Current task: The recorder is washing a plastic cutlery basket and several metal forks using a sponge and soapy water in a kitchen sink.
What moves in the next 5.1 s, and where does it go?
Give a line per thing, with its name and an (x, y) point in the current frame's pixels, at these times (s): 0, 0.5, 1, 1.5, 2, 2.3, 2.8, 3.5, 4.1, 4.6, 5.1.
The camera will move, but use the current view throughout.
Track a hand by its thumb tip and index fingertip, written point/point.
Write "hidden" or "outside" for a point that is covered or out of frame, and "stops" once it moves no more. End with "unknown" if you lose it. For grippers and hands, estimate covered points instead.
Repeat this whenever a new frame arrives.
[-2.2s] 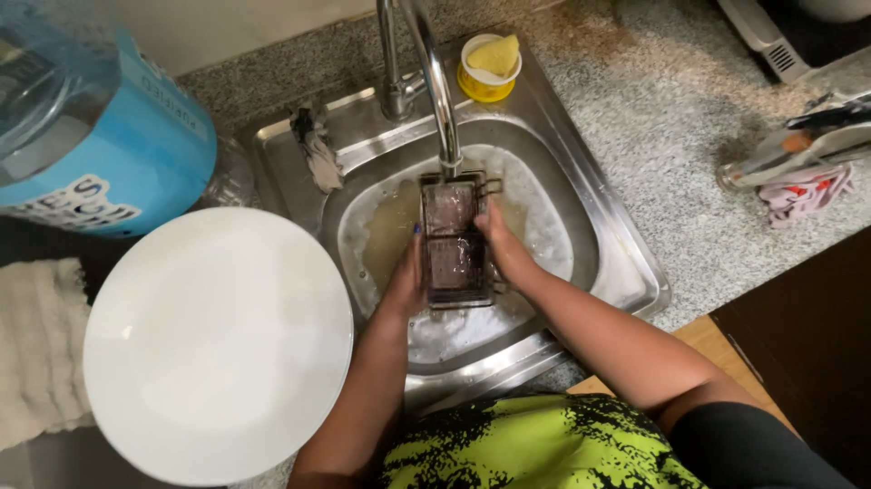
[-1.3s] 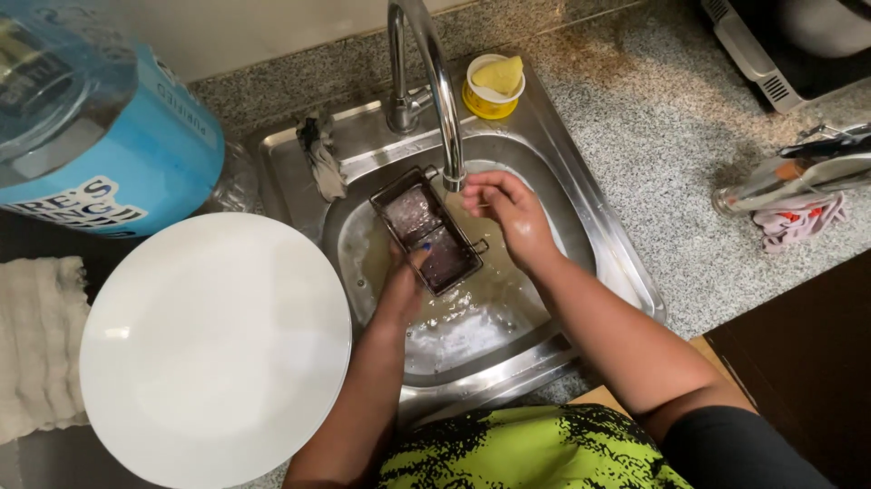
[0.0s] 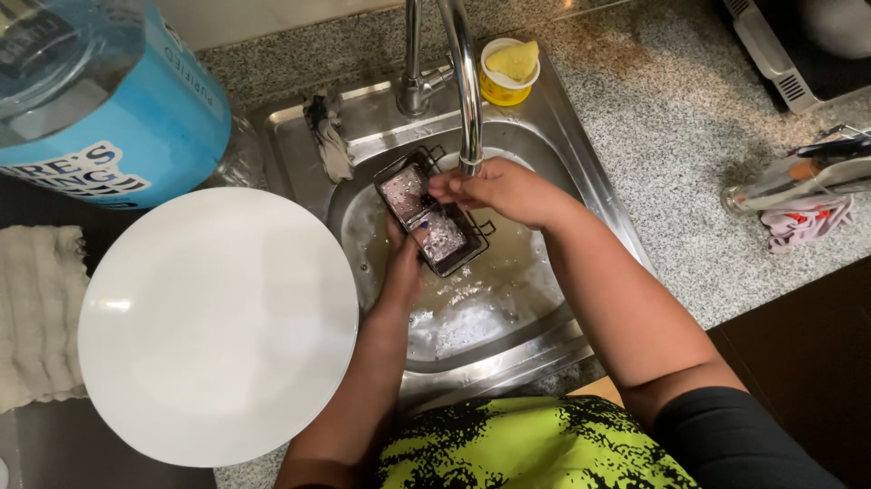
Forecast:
dark brown cutlery basket: (430, 213) (450, 227) (452, 223) (437, 204) (445, 234) (445, 223) (452, 215) (448, 223) (453, 226) (465, 215) (453, 212)
left hand: (428, 222)/(388, 200) (448, 230)/(408, 200) (445, 226)/(429, 211) (431, 222)/(384, 199) (392, 234)/(414, 224) (386, 226)/(419, 231) (436, 227)/(431, 212) (444, 235)/(418, 208) (446, 241)/(416, 210) (417, 228)/(427, 221) (376, 221)/(429, 208)
right hand: (453, 180)/(437, 189) (445, 175)/(430, 165) (446, 176)/(429, 168) (464, 192)/(475, 155) (478, 209)/(477, 213) (499, 185)/(482, 177) (487, 195)/(479, 197) (481, 231)/(480, 185) (458, 231)/(475, 178) (502, 192)/(499, 173) (443, 255)/(427, 236)

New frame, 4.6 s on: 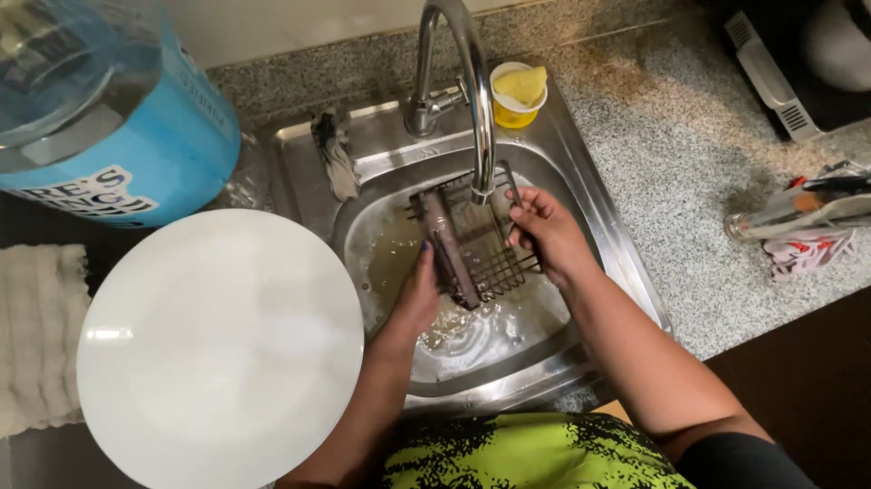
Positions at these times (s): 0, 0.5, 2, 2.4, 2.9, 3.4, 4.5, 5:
dark brown cutlery basket: (474, 236) (462, 233) (458, 240) (453, 241) (449, 240) (464, 259) (465, 249) (468, 251)
left hand: (426, 248)/(435, 240) (386, 239)/(438, 228) (417, 243)/(449, 243) (420, 244)/(455, 252) (446, 252)/(454, 261) (435, 263)/(454, 266) (461, 259)/(443, 251) (463, 272)/(439, 254)
right hand: (511, 216)/(509, 197) (453, 276)/(439, 256) (504, 221)/(498, 191) (496, 216)/(493, 196) (454, 215)/(451, 166) (442, 241)/(428, 190) (450, 148)/(461, 107) (457, 117)/(462, 90)

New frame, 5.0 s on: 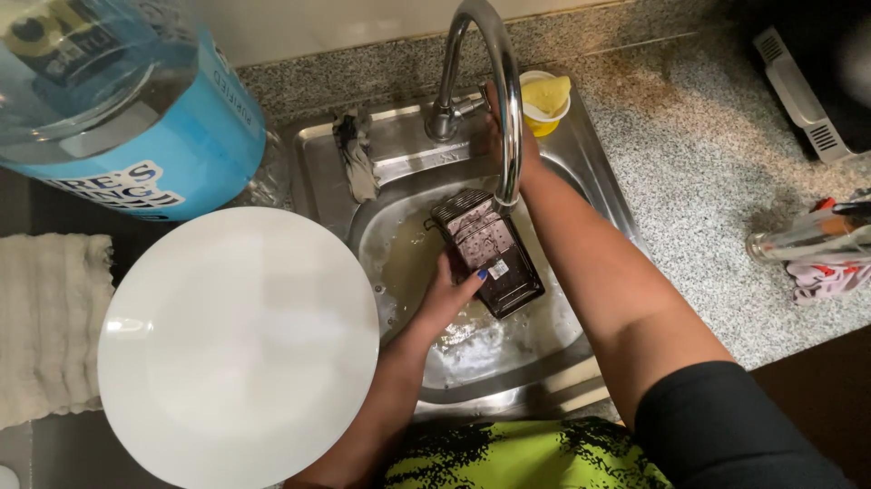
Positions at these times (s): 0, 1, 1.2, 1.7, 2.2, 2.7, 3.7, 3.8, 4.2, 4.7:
dark brown cutlery basket: (487, 253) (502, 276) (511, 274) (513, 292) (530, 285) (534, 279) (545, 277) (545, 277) (558, 278) (587, 287)
left hand: (482, 275)/(457, 255) (501, 290)/(473, 260) (517, 318)/(470, 255) (492, 327)/(497, 285) (508, 314)/(525, 291) (569, 339)/(546, 269) (578, 361)/(568, 291) (578, 357)/(567, 294) (568, 340)/(566, 311) (592, 348)/(593, 320)
right hand: (481, 115)/(486, 87) (509, 281)/(524, 232) (524, 295)/(541, 251) (586, 298)/(565, 268) (528, 328)/(578, 264) (531, 330)/(583, 268) (526, 329)/(587, 272) (527, 329)/(588, 273) (536, 331)/(599, 279) (553, 338)/(619, 291)

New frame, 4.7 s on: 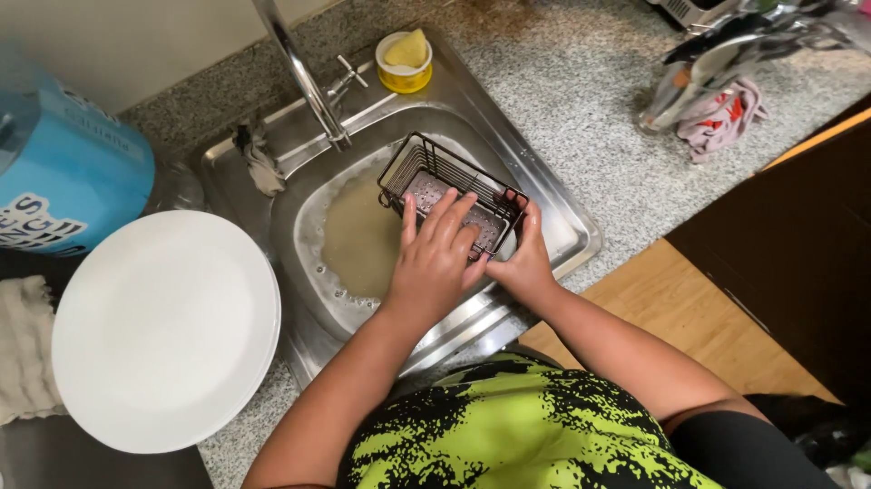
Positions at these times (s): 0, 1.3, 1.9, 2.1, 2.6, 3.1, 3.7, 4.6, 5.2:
dark brown cutlery basket: (453, 198) (608, 99) (604, 74) (597, 68) stops
bunch of metal forks and spoon: hidden hidden hidden hidden hidden (785, 89) (806, 99) outside (777, 120)
left hand: (486, 251)/(476, 227) (625, 150)/(624, 133) (628, 126)/(649, 84) (646, 123)/(657, 70) (736, 56)/(762, 23) (721, 58)/(756, 12) (738, 53)/(789, 7) outside (749, 99)/(791, 87)
right hand: (472, 259)/(514, 198) (598, 164)/(654, 117) (590, 148)/(648, 100) (594, 159)/(642, 108) (703, 142)/(705, 123) (724, 135)/(732, 113) (797, 112)/(854, 100) outside (783, 118)/(778, 93)

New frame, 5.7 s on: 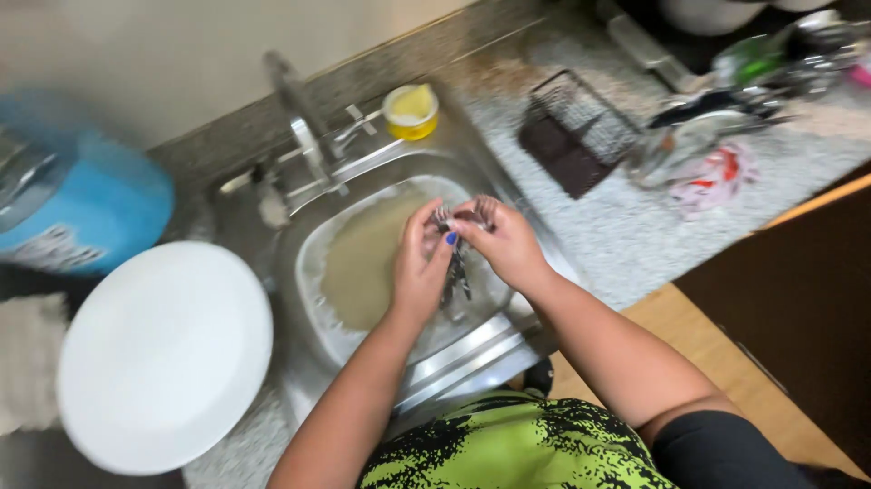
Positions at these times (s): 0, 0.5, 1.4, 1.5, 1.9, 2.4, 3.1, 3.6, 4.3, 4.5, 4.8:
bunch of metal forks and spoon: (455, 247) (376, 265) (391, 276) (392, 276) (393, 274) (393, 270) (390, 274) (392, 279) stops
chrome cross-shaped tap handle: (361, 121) (361, 121) (335, 137) (338, 136) (348, 136) (320, 146) stops
left hand: (451, 236)/(446, 215) (374, 255)/(387, 254) (390, 266)/(402, 264) (391, 268)/(403, 265) (393, 266)/(405, 262) (395, 263)/(400, 270) (388, 264)/(399, 271) (391, 269)/(409, 279) (386, 269)/(390, 274) (391, 270)/(398, 276) (381, 265)/(387, 269)
right hand: (447, 231)/(453, 226) (367, 155)/(373, 153) (362, 140)/(360, 128) (369, 136)/(364, 126) (381, 133)/(375, 123) (395, 259)/(389, 251) (377, 259)/(380, 258) (382, 247)/(379, 247) (364, 246)/(369, 252) (359, 263)/(355, 250) (358, 250)/(361, 247)

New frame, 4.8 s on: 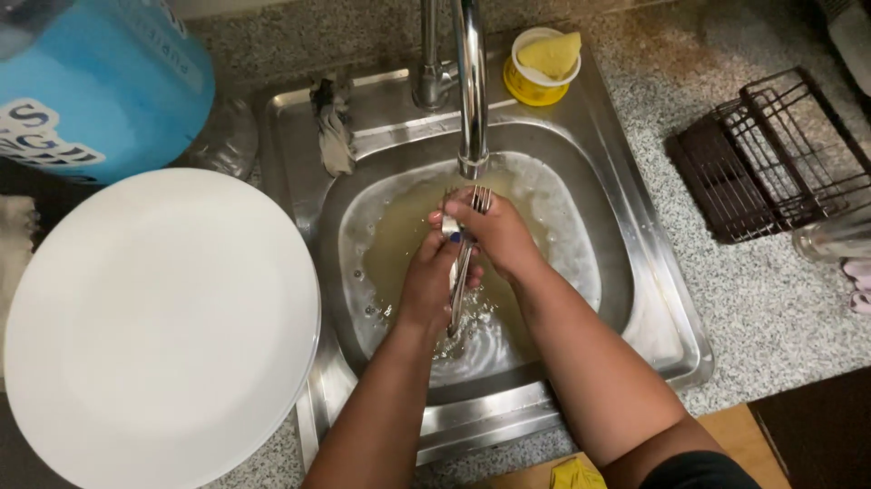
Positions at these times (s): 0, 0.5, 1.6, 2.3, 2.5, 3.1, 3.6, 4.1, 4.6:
bunch of metal forks and spoon: (461, 253) (461, 243) (487, 201) (453, 212) (468, 209) (465, 217) (488, 215) (475, 234) (475, 236)
left hand: (459, 232)/(462, 237) (459, 227)/(467, 237) (455, 235)/(460, 232) (467, 237)/(475, 230) (468, 229)/(478, 221) (471, 229)/(479, 249) (483, 236)/(498, 253) stops
right hand: (444, 207)/(446, 203) (448, 211)/(442, 200) (506, 168)/(505, 155) (466, 185)/(466, 188) (489, 176)/(493, 177) (474, 186)/(489, 195) (508, 166)/(505, 168) (467, 202)/(467, 194) (484, 186)/(476, 182)

